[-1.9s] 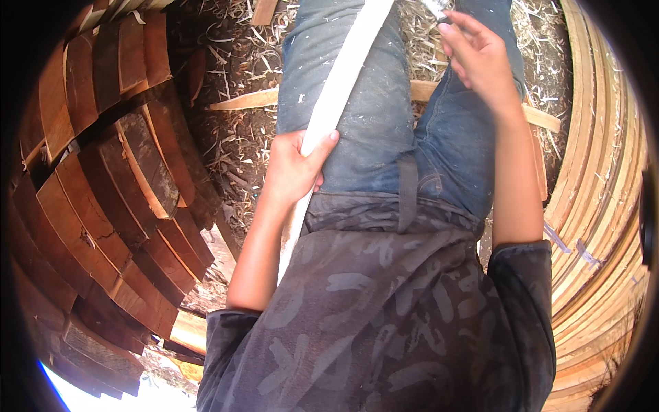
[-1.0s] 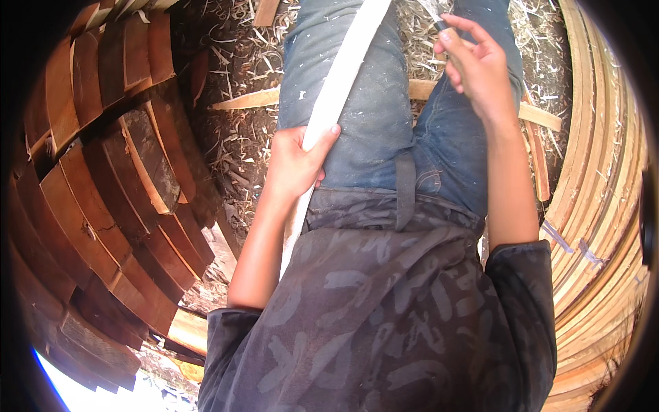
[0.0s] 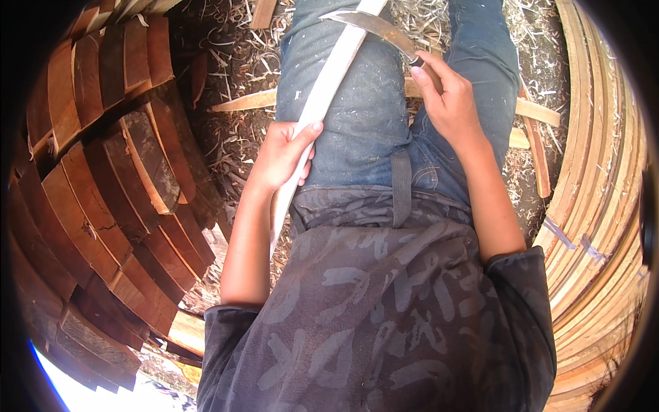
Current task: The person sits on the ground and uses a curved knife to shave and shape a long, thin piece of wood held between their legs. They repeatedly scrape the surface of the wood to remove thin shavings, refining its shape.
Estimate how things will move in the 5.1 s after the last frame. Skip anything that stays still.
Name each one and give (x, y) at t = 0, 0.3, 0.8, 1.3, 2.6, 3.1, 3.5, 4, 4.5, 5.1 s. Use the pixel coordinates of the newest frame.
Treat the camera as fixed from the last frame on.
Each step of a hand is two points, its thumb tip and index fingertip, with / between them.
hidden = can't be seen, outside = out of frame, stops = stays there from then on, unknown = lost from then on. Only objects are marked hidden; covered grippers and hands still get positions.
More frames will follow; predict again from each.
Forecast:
curved knife: (391, 35) (381, 50) (445, 11) (388, 35) (379, 86) (433, 11) (383, 88) (389, 69) (391, 70) (411, 31)
left hand: (322, 123)/(307, 154) (318, 122)/(305, 155) (317, 115)/(308, 155) (334, 127)/(316, 156) (340, 126)/(322, 156) (341, 130)/(325, 156) (324, 168)/(312, 173) (323, 155)/(315, 178) (325, 144)/(318, 172) (320, 137)/(315, 168)
right hand: (415, 71)/(418, 55) (404, 75)/(422, 79) (448, 29)/(459, 39) (406, 55)/(430, 61) (391, 105)/(422, 103) (433, 25)/(459, 53) (401, 108)/(422, 109) (416, 77)/(419, 67) (418, 82)/(420, 72) (434, 56)/(438, 46)

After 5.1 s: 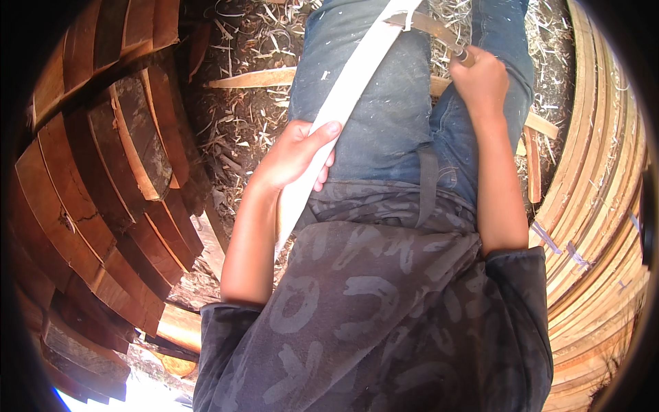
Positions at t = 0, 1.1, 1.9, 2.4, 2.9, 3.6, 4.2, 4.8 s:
long pale wooden stick: (370, 51) (372, 52) (363, 51) (353, 49) (345, 50) (363, 45) (365, 40) (366, 50)
curved knife: (437, 30) (464, 28) (445, 9) (460, 7) (403, 19) (473, 0) (420, 6) (413, 49)
left hand: (340, 124)/(328, 156) (353, 130)/(340, 154) (336, 126)/(327, 156) (327, 117)/(319, 156) (316, 111)/(310, 154) (326, 112)/(316, 151) (325, 107)/(316, 153) (335, 124)/(322, 152)
right hand: (456, 57)/(460, 48) (468, 39)/(473, 33) (465, 29)/(471, 28) (463, 27)/(468, 25) (429, 36)/(432, 24) (467, 10)/(471, 8) (452, 26)/(455, 20) (421, 73)/(431, 78)

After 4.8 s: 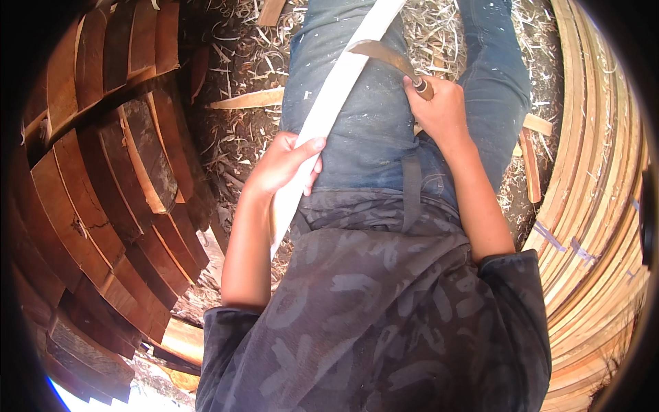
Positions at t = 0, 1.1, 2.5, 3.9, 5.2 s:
curved knife: (395, 60) (398, 60) (435, 21) (399, 38) (386, 36)
left hand: (325, 138)/(315, 165) (332, 158)/(323, 169) (327, 156)/(315, 164) (314, 149)/(305, 159) (314, 149)/(311, 164)
right hand: (404, 82)/(415, 86) (416, 77)/(431, 82) (438, 39)/(444, 37) (424, 54)/(426, 45) (423, 27)/(431, 25)

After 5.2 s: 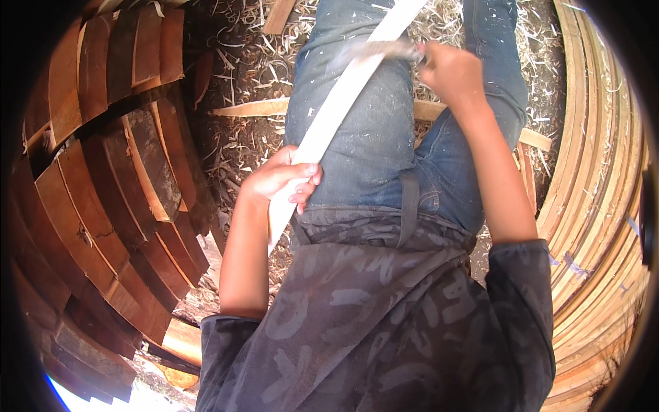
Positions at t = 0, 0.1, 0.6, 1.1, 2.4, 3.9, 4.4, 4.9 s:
long pale wooden stick: (354, 77) (355, 80) (351, 81) (351, 80) (359, 76) (352, 89) (356, 91) (350, 89)
curved knife: (393, 49) (453, 24) (434, 19) (431, 29) (540, 48) (377, 114) (500, 30) (365, 102)
left hand: (317, 165)/(313, 178) (320, 164)/(315, 178) (311, 162)/(309, 176) (308, 162)/(307, 175) (320, 166)/(316, 176) (334, 164)/(326, 179) (334, 162)/(326, 179) (320, 146)/(321, 174)
right hand: (431, 43)/(439, 40) (443, 39)/(451, 41) (438, 50)/(442, 69) (436, 57)/(440, 66) (506, 47)/(501, 54) (387, 130)/(415, 132) (485, 51)/(490, 75) (379, 117)/(415, 122)

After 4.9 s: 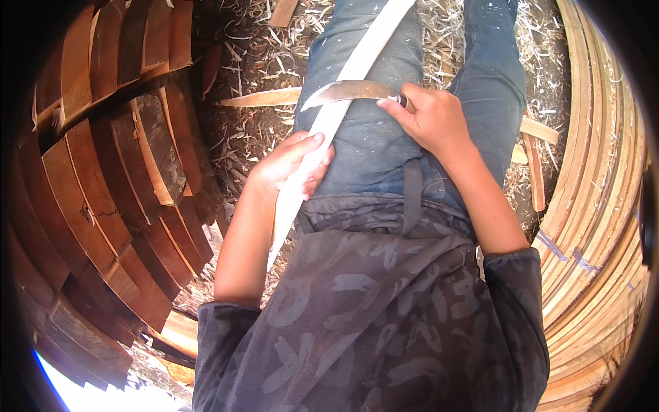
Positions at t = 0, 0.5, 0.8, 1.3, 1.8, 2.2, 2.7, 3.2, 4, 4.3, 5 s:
long pale wooden stick: (352, 76) (354, 75) (346, 78) (352, 80) (355, 69) (337, 233) (535, 387) hidden hidden hidden hidden
curved knife: (368, 90) (484, 10) (410, 68) (450, 11) (455, 65) (465, 179) hidden (597, 148) hidden hidden hidden
left hand: (323, 132)/(325, 160) (323, 130)/(328, 159) (307, 116)/(312, 160) (319, 120)/(312, 157) (338, 163)/(320, 175) (329, 287)/(317, 278) (357, 329)/(339, 312) (404, 305)/(364, 287) (363, 253)/(328, 259) (410, 172)/(376, 204) (421, 112)/(399, 146)
right hand: (382, 104)/(418, 109) (481, 25)/(495, 59) (416, 86)/(444, 105) (455, 30)/(474, 63) (453, 93)/(461, 102) (446, 218)/(478, 187) unknown

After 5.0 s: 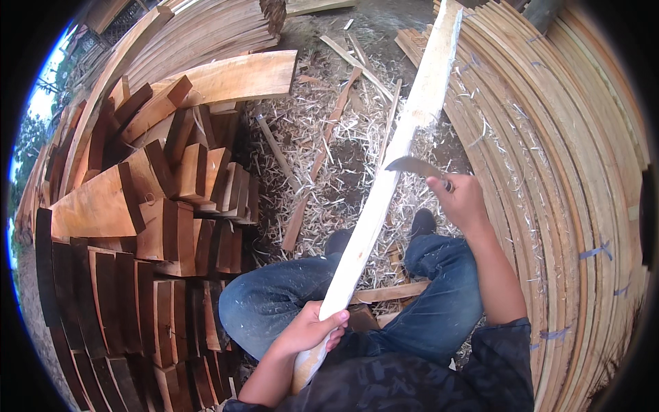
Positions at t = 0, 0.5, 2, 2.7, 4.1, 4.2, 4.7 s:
long pale wooden stick: (385, 185) (376, 182) (390, 209) (377, 196) (383, 206) (378, 205) (410, 223)
curved knife: (421, 168) (388, 212) (409, 195) (393, 218) (404, 243) (386, 255) (453, 156)
left hand: (348, 312)/(343, 325) (344, 314)/(339, 331) (353, 314)/(349, 330) (352, 308)/(351, 323) (360, 325)/(347, 329) (358, 321)/(346, 329) (376, 332)/(361, 336)
right hand: (423, 185)/(448, 198) (396, 220)/(432, 217) (407, 216)/(440, 221) (403, 226)/(438, 221) (411, 244)/(441, 235) (394, 264)/(427, 248) (453, 172)/(472, 191)

